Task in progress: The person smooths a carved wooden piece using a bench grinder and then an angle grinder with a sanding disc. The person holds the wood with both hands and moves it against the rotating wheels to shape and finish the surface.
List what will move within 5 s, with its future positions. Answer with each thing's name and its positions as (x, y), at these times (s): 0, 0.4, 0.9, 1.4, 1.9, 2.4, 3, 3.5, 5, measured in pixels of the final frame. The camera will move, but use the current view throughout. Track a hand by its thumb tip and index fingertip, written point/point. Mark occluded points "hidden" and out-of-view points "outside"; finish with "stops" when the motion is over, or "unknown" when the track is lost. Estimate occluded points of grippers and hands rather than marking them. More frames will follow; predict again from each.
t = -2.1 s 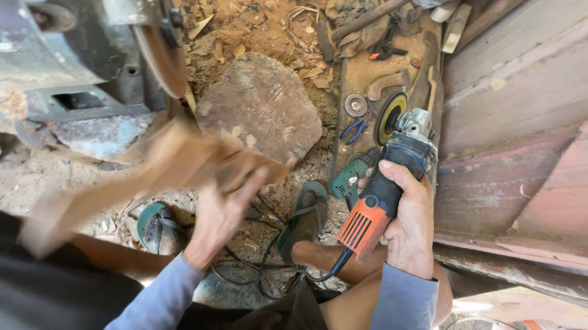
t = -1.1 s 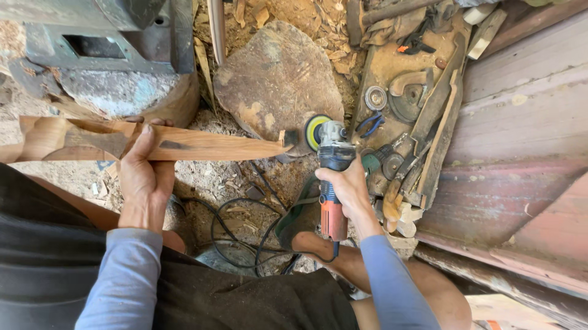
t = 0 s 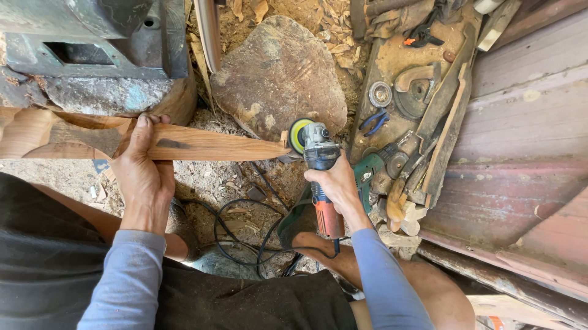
orange and black angle grinder with sanding disc: (322, 179) (322, 177) (321, 173) (320, 173) (321, 169) (321, 170) (315, 174) (327, 183) (297, 200)
left hand: (142, 118)/(138, 113) (142, 119)/(137, 112) (143, 120)/(140, 113) (141, 119)/(144, 115) (142, 121)/(143, 116) (140, 121)/(143, 117) (140, 125)/(142, 119) (139, 134)/(132, 123) (144, 133)/(137, 124)
right hand: (306, 175)/(322, 156) (307, 175)/(321, 157) (307, 172)/(323, 153) (305, 174)/(319, 155) (305, 169)/(321, 150) (304, 168)/(322, 150) (304, 171)/(318, 152) (312, 180)/(325, 163) (282, 200)/(295, 179)

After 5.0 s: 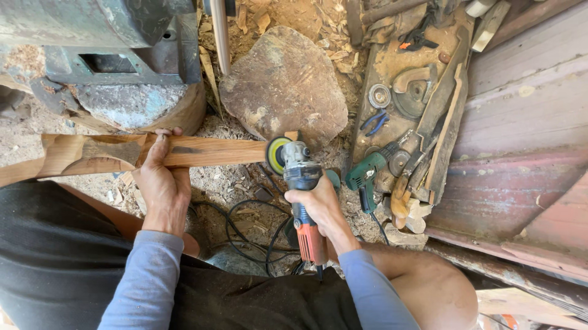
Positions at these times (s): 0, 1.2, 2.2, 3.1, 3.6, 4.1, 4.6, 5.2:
carved wooden knife-shaped piece: (147, 151) (146, 152) (147, 152) (146, 150) (149, 150) (143, 148) (164, 142) (167, 150)
orange and black angle grinder with sanding disc: (303, 197) (299, 195) (302, 192) (285, 196) (277, 200) (318, 184) (314, 182) (287, 184)
left hand: (160, 137)/(154, 129) (158, 138)/(148, 128) (159, 138)/(153, 130) (157, 137)/(146, 129) (158, 137)/(151, 130) (141, 136)/(157, 131) (161, 136)/(156, 131) (129, 158)/(106, 138)
right hand: (289, 198)/(300, 178) (285, 196)/(292, 178) (284, 195)/(291, 179) (268, 201)/(280, 178) (259, 206)/(271, 180) (300, 184)/(311, 169) (296, 181)/(309, 163) (268, 186)/(276, 168)

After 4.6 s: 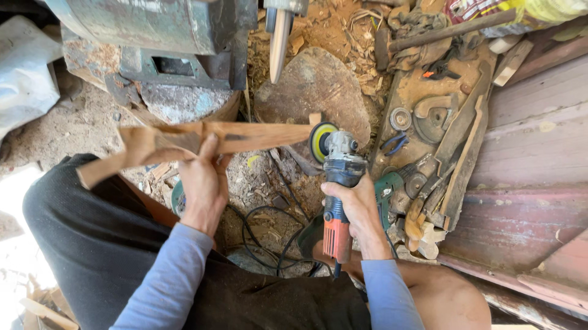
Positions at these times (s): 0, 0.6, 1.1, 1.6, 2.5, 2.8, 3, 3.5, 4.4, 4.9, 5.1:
orange and black angle grinder with sanding disc: (341, 191) (315, 190) (313, 187) (293, 194) (272, 205) (286, 197) (284, 199) (293, 192) (278, 202) (301, 192) (282, 200)
left hand: (209, 134)/(203, 129) (180, 150)/(161, 131) (176, 150)/(162, 130) (177, 151)/(183, 135) (177, 152)/(184, 135) (177, 152)/(185, 136) (176, 152)/(183, 135) (178, 152)/(183, 134) (180, 153)/(182, 137) (176, 152)/(180, 135) (173, 153)/(181, 134)
right hand: (324, 188)/(337, 173) (297, 190)/(306, 174) (291, 190)/(302, 170) (274, 200)/(286, 172) (257, 212)/(271, 178) (266, 204)/(281, 171) (264, 206)/(280, 167) (275, 200)/(287, 176) (262, 208)/(275, 177) (281, 195)/(289, 180) (266, 205)/(281, 175)

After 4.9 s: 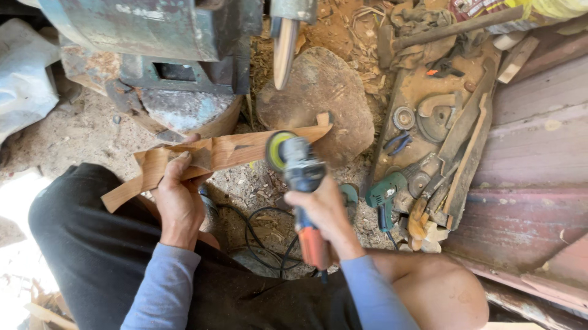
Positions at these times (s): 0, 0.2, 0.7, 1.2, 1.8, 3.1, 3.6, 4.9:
carved wooden knife-shaped piece: (213, 155) (211, 156) (212, 156) (213, 155) (215, 155) (212, 155) (210, 155) (198, 154)
orange and black angle grinder with sanding disc: (306, 196) (287, 205) (308, 196) (312, 188) (336, 181) (329, 186) (291, 200) (341, 187)
right hand: (287, 200)/(294, 184) (271, 210)/(286, 180) (292, 200)/(301, 180) (291, 191)/(302, 170) (318, 180)/(326, 167) (313, 187)/(316, 175) (276, 206)/(286, 177) (331, 182)/(333, 173)

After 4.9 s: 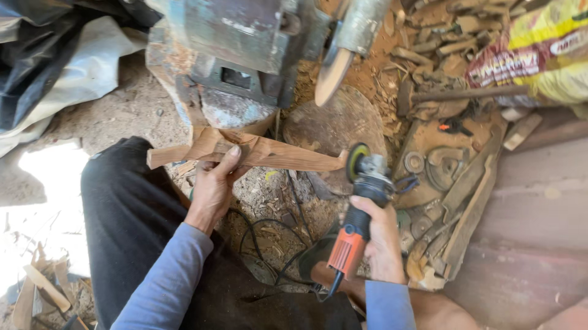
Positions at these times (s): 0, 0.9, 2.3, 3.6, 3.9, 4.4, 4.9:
carved wooden knife-shaped piece: (246, 151) (267, 160) (261, 160) (267, 153) stops
orange and black angle grinder with sanding disc: (362, 209) (323, 208) (348, 202) (310, 216) (319, 212) (310, 216) (326, 215)
left hand: (236, 151)/(238, 149) (248, 160)/(243, 148) (240, 160)/(230, 144) (250, 150)/(247, 133) (249, 151)/(246, 135) (247, 151)/(246, 135) (246, 155)/(241, 136)
right hand: (355, 202)/(356, 196) (303, 205)/(313, 190) (333, 195)/(342, 186) (295, 214)/(307, 195) (300, 213)/(317, 186) (296, 216)/(310, 194) (311, 215)/(323, 199)

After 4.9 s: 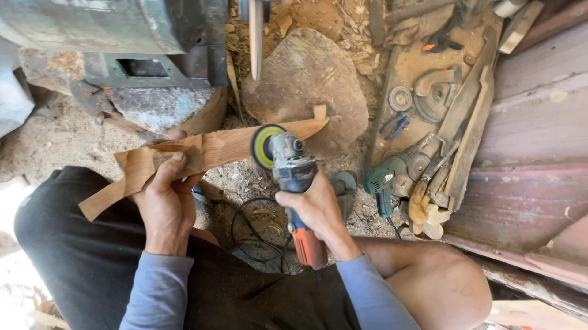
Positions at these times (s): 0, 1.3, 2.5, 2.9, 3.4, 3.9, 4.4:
carved wooden knife-shaped piece: (203, 151) (201, 148) (171, 148) (167, 151) (171, 150) stops
orange and black angle grinder with sanding disc: (297, 193) (281, 207) (337, 178) (323, 184) (303, 188) (276, 197) (322, 180)
left hand: (178, 157)/(166, 136) (179, 152)/(172, 133) (116, 139)/(134, 131) (127, 140)/(120, 128) (134, 142)/(126, 128) (133, 143)/(119, 126) (135, 147)/(123, 136)
right hand: (280, 199)/(290, 175) (263, 214)/(275, 183) (323, 166)/(328, 161) (306, 182)/(312, 174) (287, 192)/(293, 179) (258, 205)/(263, 192) (307, 182)/(311, 171)

